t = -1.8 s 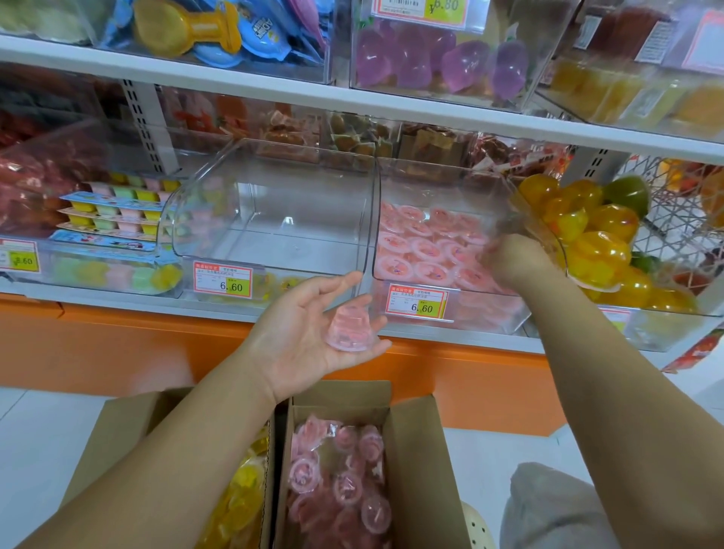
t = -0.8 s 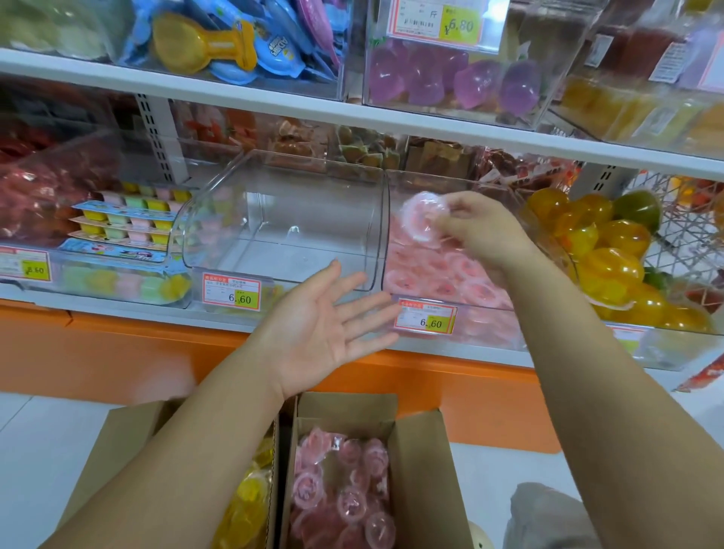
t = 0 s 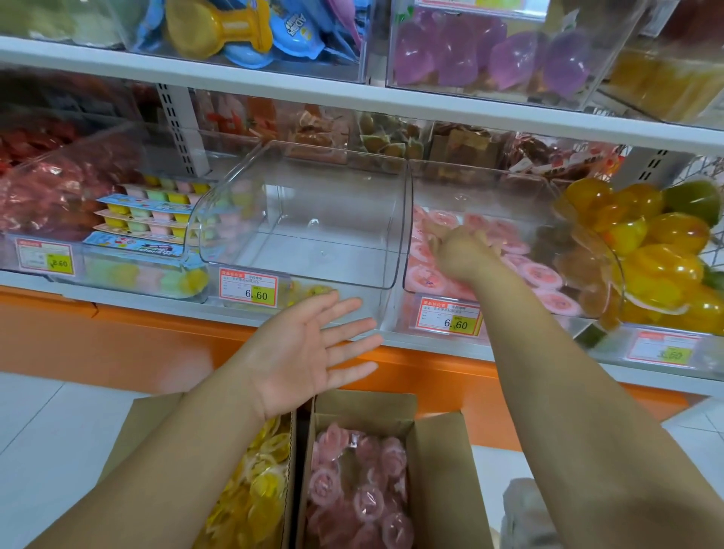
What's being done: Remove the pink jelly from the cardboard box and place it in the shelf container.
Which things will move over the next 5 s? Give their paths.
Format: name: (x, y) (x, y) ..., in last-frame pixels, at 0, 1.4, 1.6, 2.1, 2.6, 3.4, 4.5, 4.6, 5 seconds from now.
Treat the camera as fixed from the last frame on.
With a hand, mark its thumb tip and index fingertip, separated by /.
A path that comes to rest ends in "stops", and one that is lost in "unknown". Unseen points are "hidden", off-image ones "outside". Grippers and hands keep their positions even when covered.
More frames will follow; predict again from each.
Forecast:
handful of pink jelly cups: hidden (359, 510) (359, 510) (359, 507) (358, 510) (361, 503) (384, 369) (390, 344) (375, 245)
left hand: (340, 298)/(365, 304) (340, 460)/(337, 472) (343, 454)/(346, 467) (342, 459)/(344, 476) (349, 456)/(356, 484) (364, 468)/(363, 460) (361, 319)/(374, 331) (369, 298)/(378, 310) (378, 210)/(382, 227)
right hand: (435, 232)/(424, 219) (381, 482)/(390, 468) (390, 497)/(389, 472) (374, 471)/(371, 481) (375, 480)/(371, 480) (365, 476)/(362, 468) (407, 325)/(393, 332) (406, 320)/(398, 315) (487, 212)/(498, 194)

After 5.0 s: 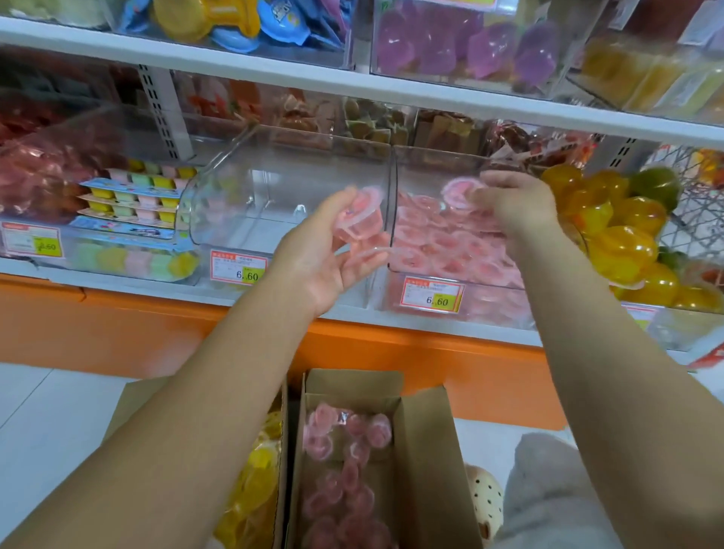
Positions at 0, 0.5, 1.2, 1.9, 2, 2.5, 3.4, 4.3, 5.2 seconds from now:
handful of pink jelly cups: (361, 226) (360, 232) (357, 236) (357, 241) (356, 243) (367, 250) (349, 252) (379, 254) (344, 240)
pink jelly cup: (463, 195) (447, 224) (441, 223) (441, 223) (441, 223) (441, 223) (441, 223) hidden hidden
pink jelly cup: hidden hidden hidden hidden hidden hidden (343, 241) (383, 234) (412, 198)
pink jelly cup: hidden hidden hidden hidden hidden hidden (355, 270) (380, 274) (343, 243)
left hand: (363, 193)/(368, 210) (363, 202)/(366, 217) (362, 205)/(367, 221) (363, 210)/(364, 226) (363, 211)/(364, 227) (368, 214)/(369, 220) (358, 211)/(358, 226) (389, 241)/(370, 184) (346, 211)/(334, 182)
right hand: (467, 196)/(478, 180) (449, 218)/(446, 215) (478, 200)/(488, 212) (467, 219)/(472, 215) (464, 221)/(470, 216) (387, 204)/(390, 230) (528, 203)/(523, 205) (404, 214)/(402, 227) (397, 192)/(402, 187)

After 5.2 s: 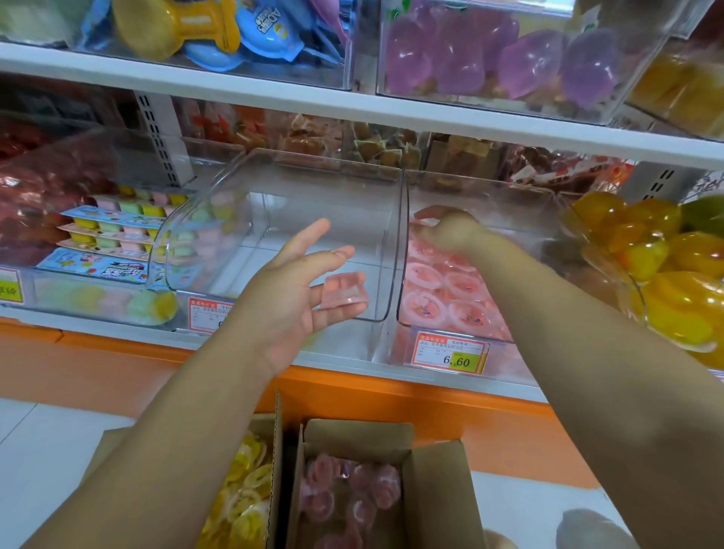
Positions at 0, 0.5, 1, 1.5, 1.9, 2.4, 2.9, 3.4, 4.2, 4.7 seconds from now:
pink jelly cup: (343, 292) (355, 295) (395, 288) (463, 229) (459, 237) hidden hidden hidden hidden hidden
left hand: (347, 255)/(333, 218) (347, 278)/(345, 227) (381, 266)/(369, 228) (329, 250)/(339, 232) (320, 254)/(331, 240) (350, 409)/(363, 408) outside (334, 541)/outside outside outside
right hand: (408, 223)/(414, 216) (436, 210)/(433, 208) (406, 280)/(391, 258) (468, 226)/(479, 236) (461, 230)/(463, 235) (592, 374)/(551, 370) outside outside outside outside

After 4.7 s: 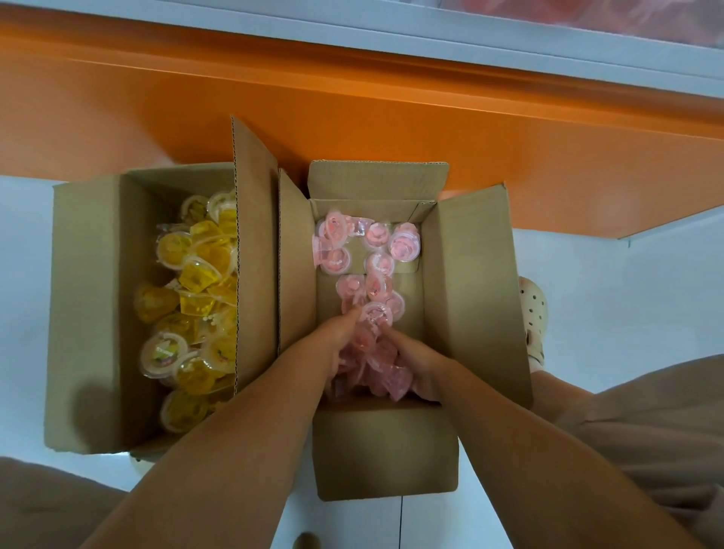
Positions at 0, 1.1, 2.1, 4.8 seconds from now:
handful of pink jelly cups: (371, 353) (399, 311) outside hidden
left hand: (360, 305)/(364, 330) (392, 258)/(393, 274) outside unknown
right hand: (376, 319)/(360, 352) (406, 283)/(389, 267) outside outside

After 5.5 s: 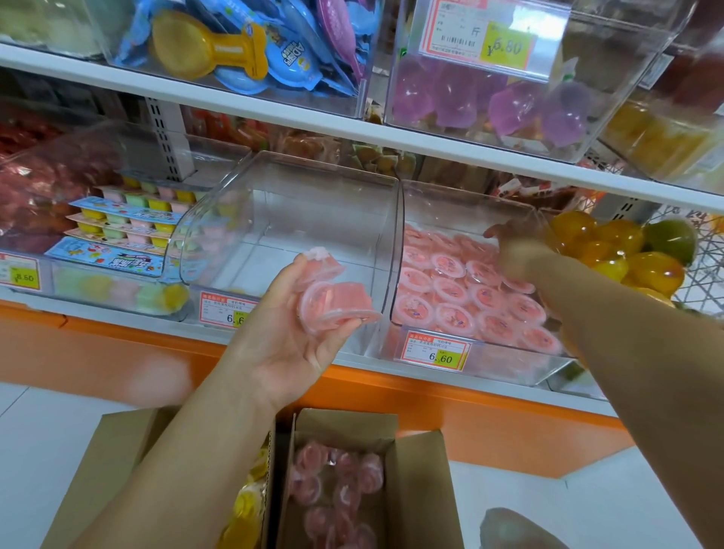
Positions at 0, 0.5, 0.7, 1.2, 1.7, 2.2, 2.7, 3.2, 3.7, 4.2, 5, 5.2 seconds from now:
handful of pink jelly cups: (333, 295) (332, 297) (331, 298) (329, 300) (328, 301) (356, 294) (330, 272) (334, 276) (343, 283) (370, 299) (330, 283) (333, 285)
pink jelly cup: hidden hidden hidden hidden hidden (375, 307) (455, 207) (421, 225) stops
pink jelly cup: hidden hidden hidden hidden hidden hidden (330, 242) (336, 245) (346, 253) (384, 265) (446, 228) (444, 226)
left hand: (324, 253)/(352, 269) (322, 255)/(351, 272) (324, 257)/(352, 273) (325, 259)/(351, 274) (323, 258)/(349, 273) (350, 249)/(382, 267) (329, 232)/(344, 245) (335, 236)/(355, 251) (344, 244)/(362, 258) (380, 241)/(395, 262) (341, 239)/(347, 251) (343, 241)/(348, 252)
right hand: (505, 254)/(489, 229) (506, 248)/(504, 231) (501, 255)/(508, 243) (511, 254)/(516, 259) (459, 260)/(456, 245) (395, 282)/(377, 261) (455, 197)/(460, 202) (408, 226)/(435, 234) (432, 223)/(429, 207) (392, 282)/(372, 249) (446, 224)/(459, 223) (434, 221)/(445, 215)

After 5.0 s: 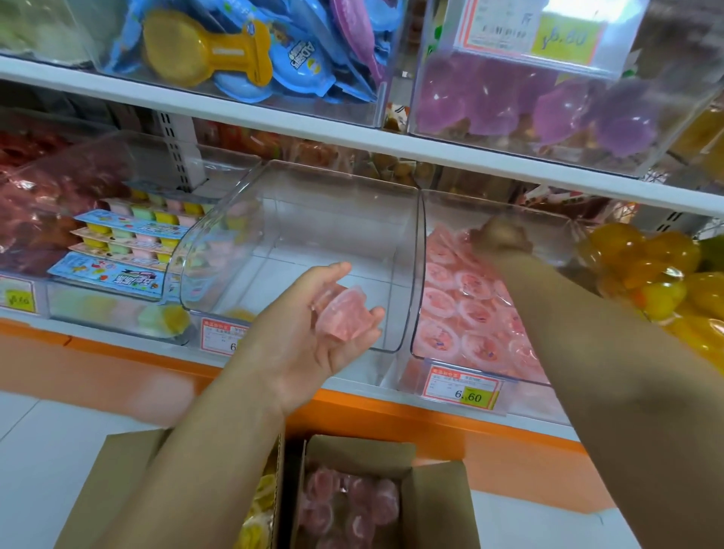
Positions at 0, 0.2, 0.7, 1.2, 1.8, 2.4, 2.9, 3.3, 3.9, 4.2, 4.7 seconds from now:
handful of pink jelly cups: (343, 314) (347, 316) (352, 323) (393, 309) (403, 299) (377, 283) (408, 285) hidden hidden hidden hidden
pink jelly cup: hidden hidden hidden (393, 309) (419, 299) (500, 237) (503, 245) hidden hidden hidden hidden
pink jelly cup: hidden hidden hidden hidden hidden (376, 283) (406, 285) (447, 300) (526, 264) (555, 283) hidden
left hand: (357, 265)/(363, 276) (358, 267)/(364, 277) (365, 274)/(375, 283) (380, 286)/(392, 264) (400, 286)/(403, 255) (373, 257)/(376, 248) (397, 263)/(415, 272) (430, 282)/(444, 285) (388, 281)/(399, 269) (391, 327)/(408, 321) (349, 541)/(350, 538)
right hand: (471, 236)/(484, 235) (457, 233)/(469, 227) (439, 236)/(435, 224) (465, 282)/(450, 259) (436, 305)/(426, 282) (492, 239)/(500, 244) (499, 243)/(488, 234) (459, 304)/(467, 280) (535, 258)/(534, 252) (587, 259)/(564, 236) (465, 516)/(456, 517)

